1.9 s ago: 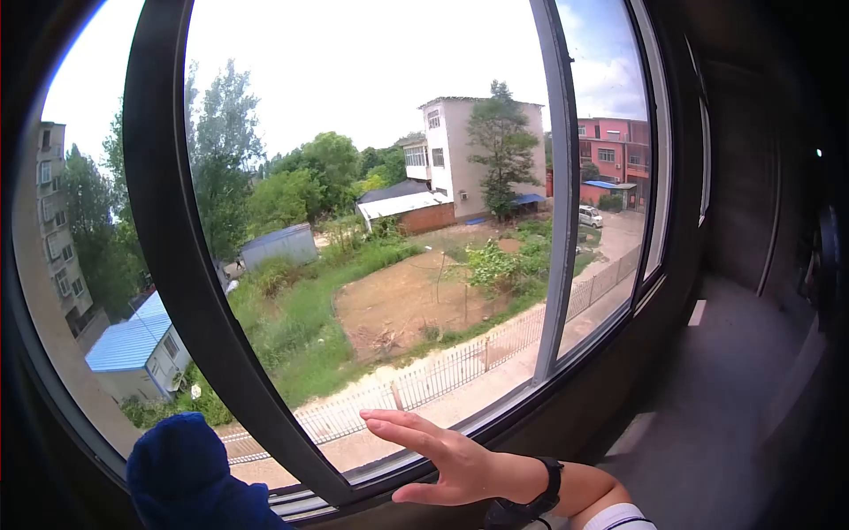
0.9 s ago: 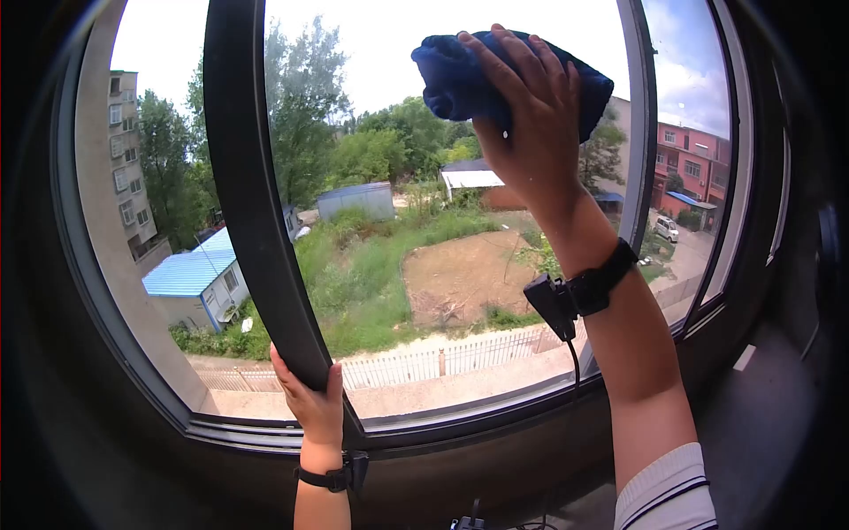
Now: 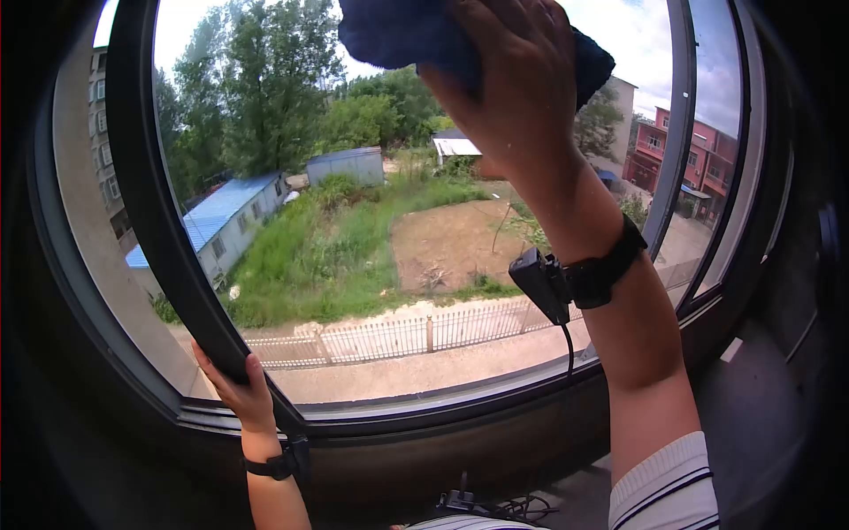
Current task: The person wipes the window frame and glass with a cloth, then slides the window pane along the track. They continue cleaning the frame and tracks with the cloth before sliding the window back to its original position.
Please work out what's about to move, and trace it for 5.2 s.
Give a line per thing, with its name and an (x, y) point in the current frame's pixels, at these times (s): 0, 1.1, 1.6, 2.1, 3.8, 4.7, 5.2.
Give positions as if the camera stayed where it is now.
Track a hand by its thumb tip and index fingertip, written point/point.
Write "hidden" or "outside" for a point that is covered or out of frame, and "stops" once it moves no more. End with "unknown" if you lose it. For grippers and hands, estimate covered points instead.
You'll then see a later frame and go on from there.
blue cloth: (464, 37) (530, 185) (510, 365) (510, 369) (626, 180) (620, 285) (613, 322)
black-framed sliding window pane: (424, 179) (421, 211) (437, 211) (443, 224) (574, 237) (574, 222) (596, 216)
left hand: (249, 354)/(194, 339) (249, 355)/(197, 340) (247, 351)/(197, 336) (243, 356)/(197, 341) (570, 463)/(576, 408) (436, 286)/(391, 241) (436, 287)/(397, 240)
right hand: (432, 71)/outside (525, 205)/(525, 160) (499, 374)/(476, 374) (500, 376)/(479, 377) (616, 183)/(638, 148) (680, 91)/(691, 66) (603, 327)/(598, 317)

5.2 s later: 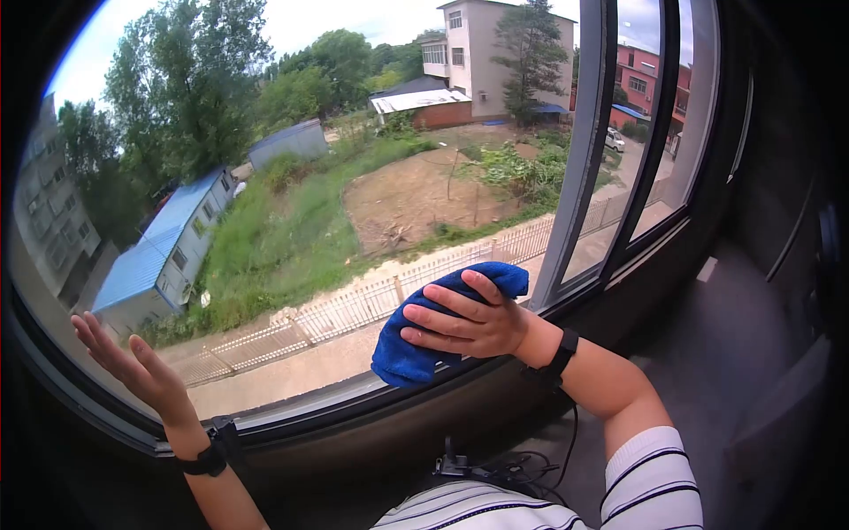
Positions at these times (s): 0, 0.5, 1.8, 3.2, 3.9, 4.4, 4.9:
blue cloth: (444, 322) (556, 94) (600, 35) (568, 243) (552, 288) (597, 159) (602, 111)
black-framed sliding window pane: (332, 172) (359, 166) (365, 164) (370, 174) (368, 175) (366, 234) (366, 234)
left hand: (131, 339)/(85, 311) (130, 340)/(88, 313) (127, 343)/(89, 315) (124, 347)/(90, 319) (252, 336)/(192, 309) (250, 337)/(194, 309) (244, 338)/(190, 311)
right hand: (433, 329)/(401, 323) (550, 101)/(549, 51) outside (556, 257)/(549, 247) (543, 305)/(531, 302) (599, 154)/(594, 138) (602, 49)/(626, 23)

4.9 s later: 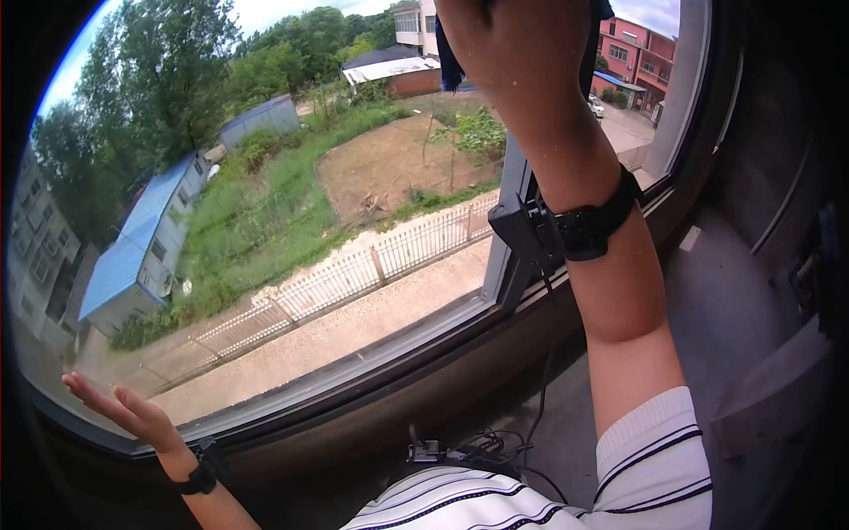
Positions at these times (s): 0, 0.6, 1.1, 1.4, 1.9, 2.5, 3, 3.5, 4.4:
blue cloth: (454, 50) (457, 308) (446, 323) (441, 331) (526, 294) (426, 361) (285, 425) (499, 314) (425, 361)
right hand: outside (450, 306)/(424, 304) unknown

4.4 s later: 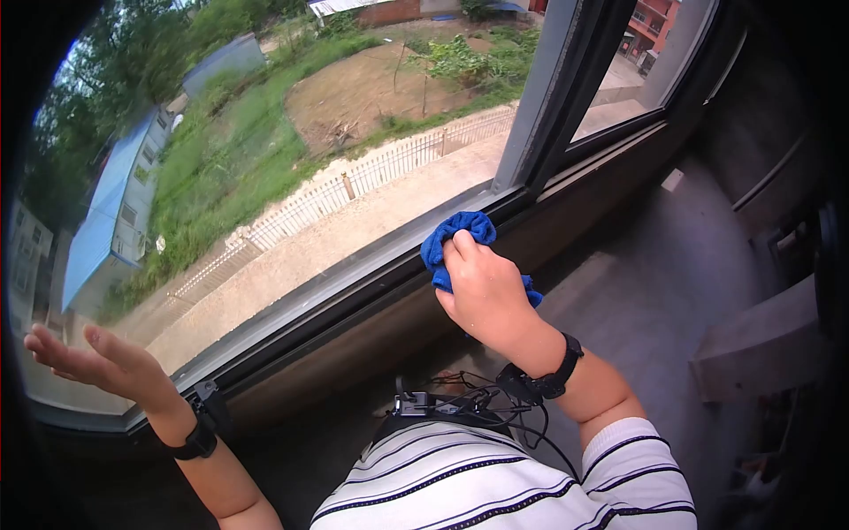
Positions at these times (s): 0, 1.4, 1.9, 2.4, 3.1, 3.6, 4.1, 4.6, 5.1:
blue cloth: (462, 246) (357, 309) (399, 277) (458, 250) (249, 369) (379, 351) (293, 403) (362, 314) (323, 324)
left hand: (84, 326)/(36, 319) (84, 326)/(34, 321) (91, 326)/(39, 320) (88, 327)/(36, 320) (100, 315)/(40, 313) (270, 416)/(260, 387) (313, 404)/(293, 386) (181, 428)/(172, 419) (187, 406)/(179, 394)
right hand: (442, 289)/(450, 259) (363, 337)/(352, 309) (415, 307)/(390, 276) (458, 272)/(456, 251) (274, 394)/(248, 366) (391, 347)/(364, 326) (331, 436)/(279, 382) (379, 318)/(332, 289) (339, 326)/(299, 304)

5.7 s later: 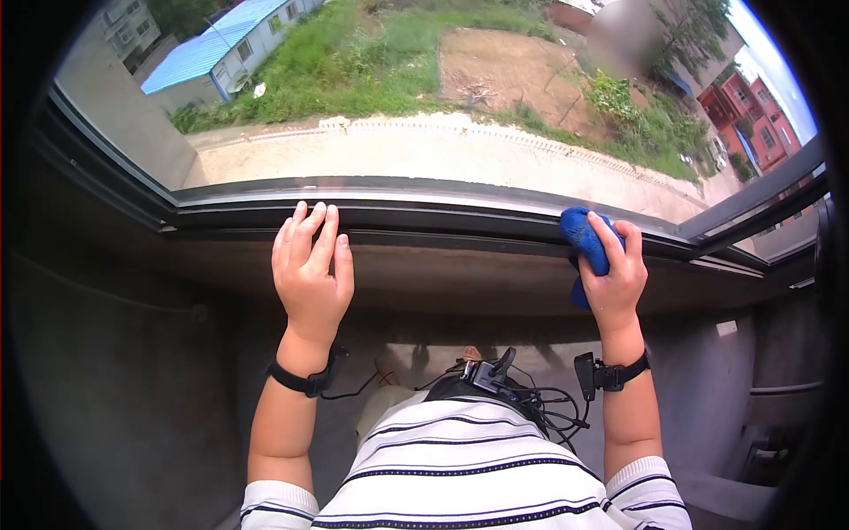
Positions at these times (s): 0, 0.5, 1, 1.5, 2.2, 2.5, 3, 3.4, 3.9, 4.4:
blue cloth: (586, 245) (620, 243) (474, 224) (485, 245) (599, 261) (495, 247) (441, 252) (587, 282) (507, 255) (654, 285)
black-framed sliding window pane: (424, 73) (464, 82) (497, 83) (488, 95) (477, 92) (500, 99) (481, 98) (473, 98) (503, 101) (540, 106)
left hand: (336, 237)/(335, 209) (274, 215)/(278, 181) (354, 11)/outside (373, 15)/outside (375, 12)/outside (446, 29)/outside (440, 29)/outside (444, 25)/outside (427, 20)/outside (365, 13)/outside
right hand: (587, 252)/(590, 215) (616, 250)/(625, 216) (474, 248)/(460, 211) (492, 269)/(471, 244) (593, 267)/(600, 232) (492, 270)/(484, 234) (446, 272)/(438, 228) (586, 270)/(580, 244) (508, 276)/(509, 238) (658, 274)/(659, 255)

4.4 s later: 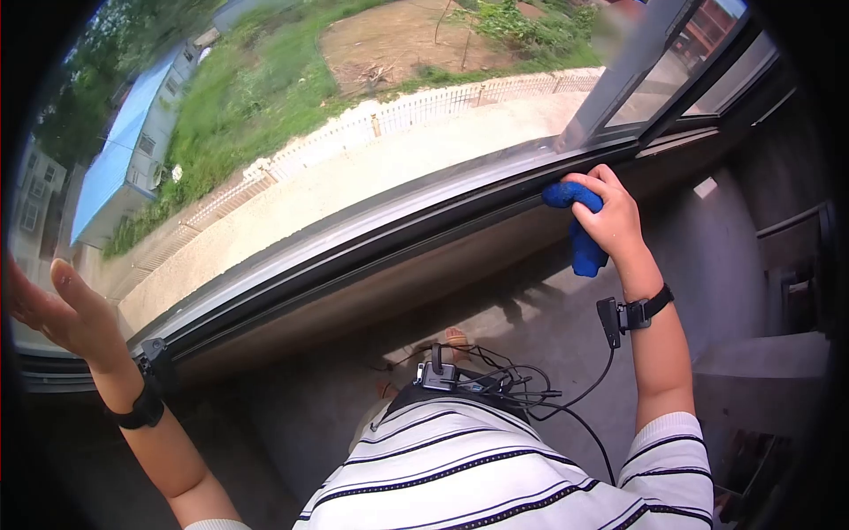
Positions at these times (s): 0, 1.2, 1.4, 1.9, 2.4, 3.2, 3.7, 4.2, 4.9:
blue cloth: (578, 219) (631, 185) (632, 183) (559, 216) (634, 168) (492, 223) (346, 280) (402, 264) (431, 253)
black-framed sliding window pane: (338, 93) (375, 72) (354, 71) (354, 71) (354, 71) (354, 71) (234, 138) (280, 128) (285, 115)
right hand: (578, 202)/(569, 178) (632, 174)/(632, 156) (637, 170)/(641, 154) (555, 212)/(561, 186) (637, 162)/(655, 135) (493, 236)/(484, 207) (364, 283)/(332, 267) (409, 256)/(387, 231) (439, 257)/(422, 212)

